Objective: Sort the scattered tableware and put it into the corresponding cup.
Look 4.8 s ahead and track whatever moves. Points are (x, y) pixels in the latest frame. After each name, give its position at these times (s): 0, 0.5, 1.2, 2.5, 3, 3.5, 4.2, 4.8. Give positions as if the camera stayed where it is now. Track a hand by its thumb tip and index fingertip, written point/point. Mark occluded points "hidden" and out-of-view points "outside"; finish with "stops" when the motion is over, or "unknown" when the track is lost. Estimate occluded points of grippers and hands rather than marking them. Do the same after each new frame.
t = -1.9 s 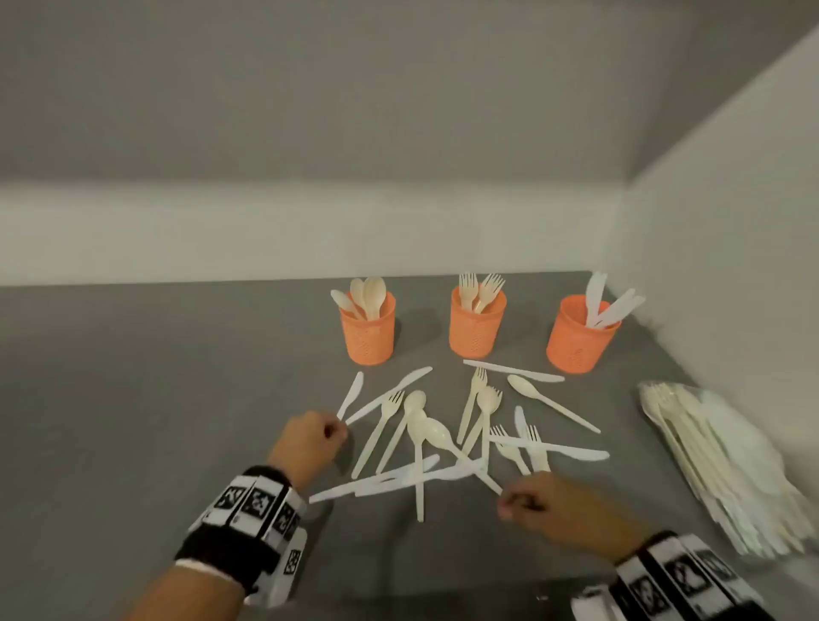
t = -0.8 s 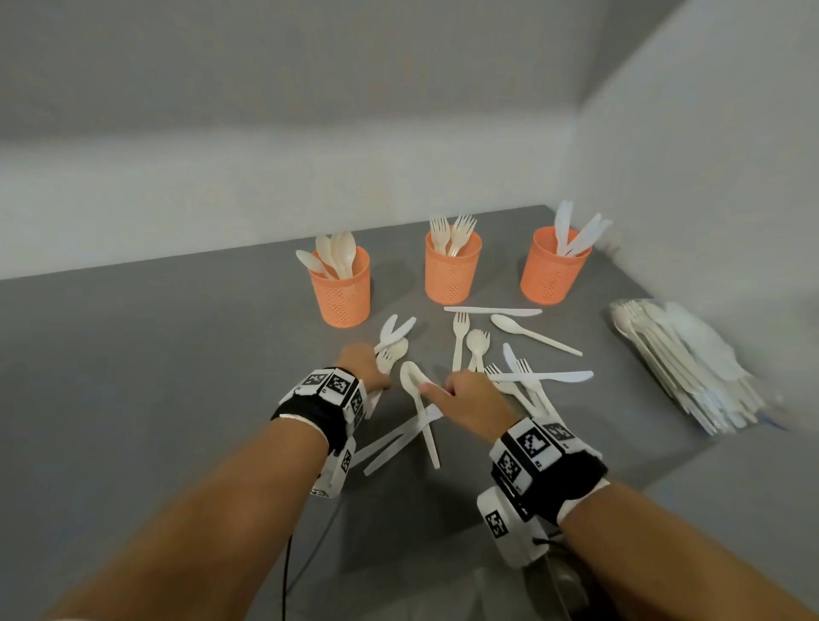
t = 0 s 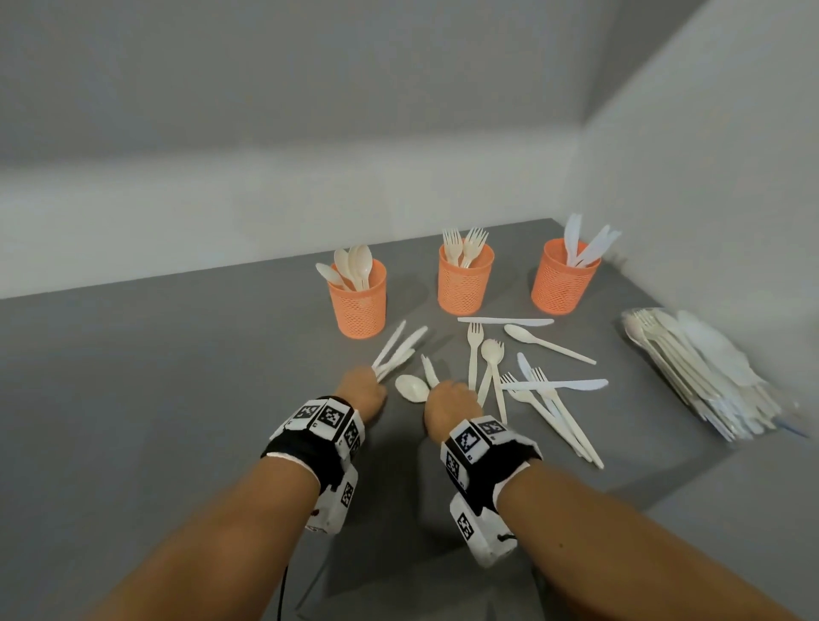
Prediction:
bunch of mixed plastic cutlery: (399, 371) (436, 322) (474, 281) (450, 260) (452, 261) (427, 260) (464, 257) (482, 280)
bunch of white plastic knives: hidden hidden hidden hidden hidden (480, 305) (532, 230) (583, 203)
left hand: (376, 385)/(372, 387) (460, 320)/(455, 306) (494, 284)/(501, 286) (468, 240)/(475, 240) (462, 240)/(469, 238) (433, 242)/(440, 242) (477, 255)/(486, 266) (489, 294)/(490, 285)
right hand: (442, 399)/(447, 391) (442, 313)/(423, 302) (486, 283)/(475, 281) (501, 291)/(496, 302) (499, 312)/(491, 311) (527, 321)/(530, 334) (531, 247)/(532, 251) (593, 174)/(577, 177)

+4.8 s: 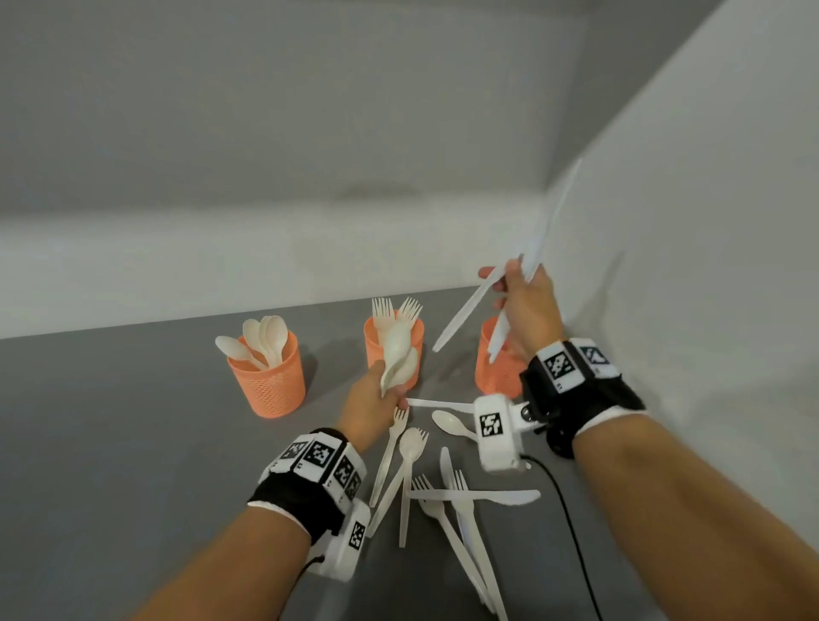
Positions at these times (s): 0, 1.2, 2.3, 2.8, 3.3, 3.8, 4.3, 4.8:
bunch of mixed plastic cutlery: (397, 365) (372, 342) hidden hidden hidden hidden hidden hidden
bunch of white plastic knives: (514, 284) (507, 318) stops
white plastic knife: (476, 495) (476, 495) (476, 495) (476, 495) (476, 495) (449, 505) (481, 467) (457, 499)
small bunch of forks and spoons: (399, 476) (399, 476) (399, 476) (399, 476) (392, 455) (386, 439) (401, 451) (412, 498)
left hand: (399, 384)/(404, 371) (399, 370)/(392, 341) unknown
right hand: (512, 259)/(497, 260) (372, 342)/(381, 354) unknown

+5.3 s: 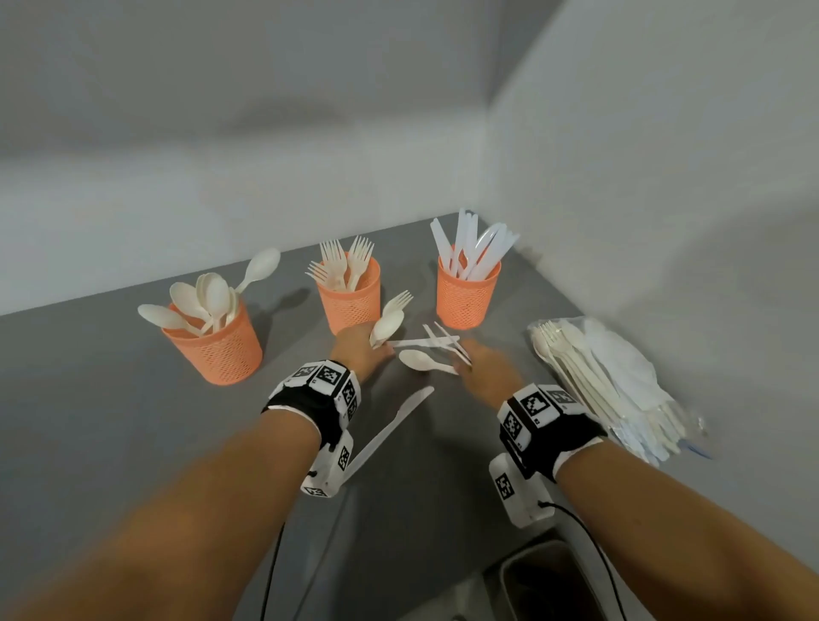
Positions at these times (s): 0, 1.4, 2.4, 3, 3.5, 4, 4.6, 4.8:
white plastic knife: (425, 342) (309, 338) hidden hidden hidden hidden hidden hidden
cream plastic spoon: (438, 365) (352, 355) hidden hidden hidden hidden hidden hidden
small bunch of forks and spoons: (384, 330) (297, 382) (338, 352) (335, 328) (352, 325) (351, 322) (363, 317) (372, 315)
bunch of cream plastic forks: (453, 348) (377, 392) hidden hidden hidden hidden hidden hidden
small bunch of white plastic knives: (390, 429) (341, 378) (380, 367) (381, 248) (399, 276) (431, 214) (401, 238) (422, 229)
left hand: (393, 348)/(388, 337) (332, 361)/(347, 374) (353, 328)/(367, 321) (365, 317)/(359, 311) (378, 329)/(362, 296) (373, 323)/(365, 306) (382, 316)/(372, 297) (388, 319)/(378, 298)
right hand: (458, 359)/(457, 349) (346, 364)/(343, 384) (349, 340)/(343, 362) (348, 262)/(358, 269) (357, 268)/(357, 271) (452, 176)/(435, 177) (369, 257)/(389, 276) (401, 235)/(411, 260)

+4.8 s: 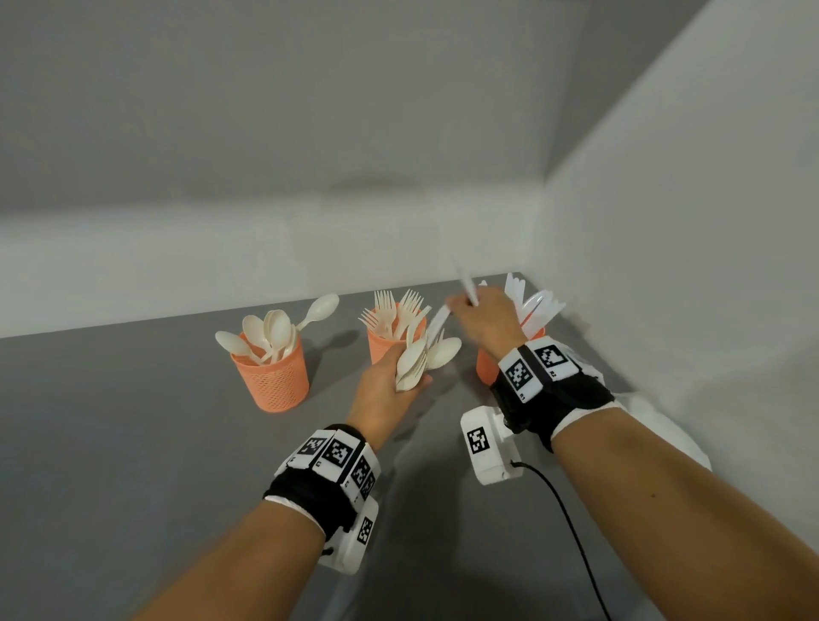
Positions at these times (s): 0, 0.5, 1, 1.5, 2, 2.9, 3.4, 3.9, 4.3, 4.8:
small bunch of forks and spoons: (415, 365) (385, 371) (394, 362) (393, 351) (371, 358) (358, 361) (357, 360) (347, 375) (349, 389) (300, 397)
bunch of cream plastic forks: hidden hidden hidden hidden (402, 328) (389, 331) (391, 330) (425, 336) (388, 350) (425, 263)
small bunch of white plastic knives: (470, 292) (561, 243) (512, 285) (515, 310) stops
left hand: (429, 371)/(422, 349) (407, 350)/(412, 358) (419, 327)/(433, 324) (403, 311)/(425, 332) (391, 339)/(399, 330) (379, 351)/(376, 331) (372, 358)/(373, 350) (360, 348)/(375, 361) (376, 358)/(388, 372) (319, 355)/(311, 380)
right hand: (450, 295)/(456, 318) (575, 203)/(568, 206) (497, 272)/(496, 273) (401, 305)/(406, 326) (353, 329)/(369, 329) (351, 330)/(355, 343) (363, 317)/(362, 332) (406, 272)/(407, 310) (355, 302)/(360, 330) (441, 226)/(443, 222)

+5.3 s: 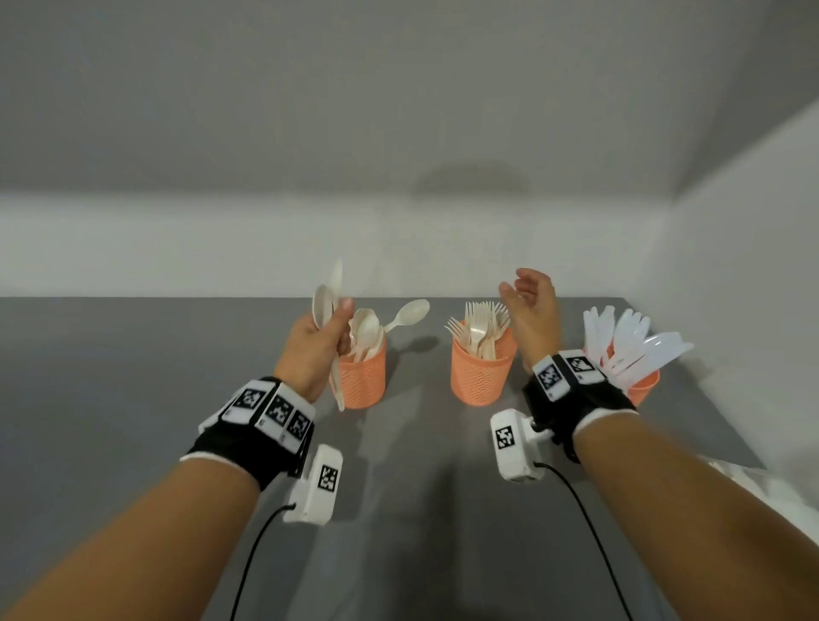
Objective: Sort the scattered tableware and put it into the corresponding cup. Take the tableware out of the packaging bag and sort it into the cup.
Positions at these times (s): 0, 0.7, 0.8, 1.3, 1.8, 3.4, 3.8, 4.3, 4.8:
clear zip bag of cutlery: (768, 493) (768, 493) (768, 493) (768, 493) (768, 493) hidden (496, 585) (480, 581) (482, 522)

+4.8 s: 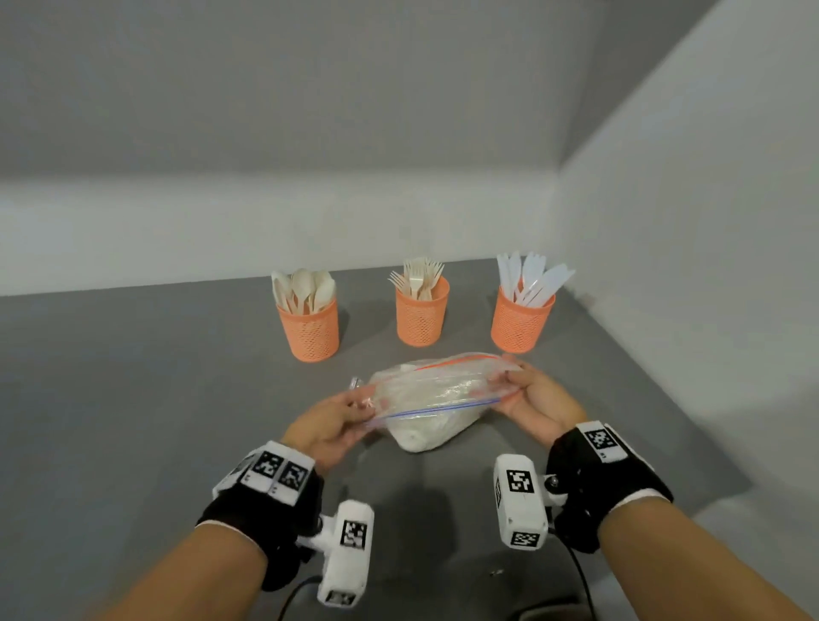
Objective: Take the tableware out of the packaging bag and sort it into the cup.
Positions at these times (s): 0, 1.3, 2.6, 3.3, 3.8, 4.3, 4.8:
clear zip bag of cutlery: (433, 402) (422, 411) (423, 436) (419, 447) stops
thick bundle of cream cutlery: hidden (403, 403) (432, 341) (382, 312) (367, 293) (394, 301) (416, 296)
white plastic knife: hidden hidden hidden hidden hidden (419, 278) (477, 259)
left hand: (371, 415)/(379, 385) (380, 410)/(372, 346) (388, 426)/(385, 375) (403, 345)/(403, 300) (391, 300)/(399, 303) (420, 308)/(430, 306) (451, 297)/(448, 292)
right hand: (490, 374)/(490, 360) (422, 447)/(420, 386) (411, 347)/(415, 320) (353, 294)/(368, 282) (385, 274)/(390, 266) (417, 279)/(416, 289) (465, 240)/(462, 238)

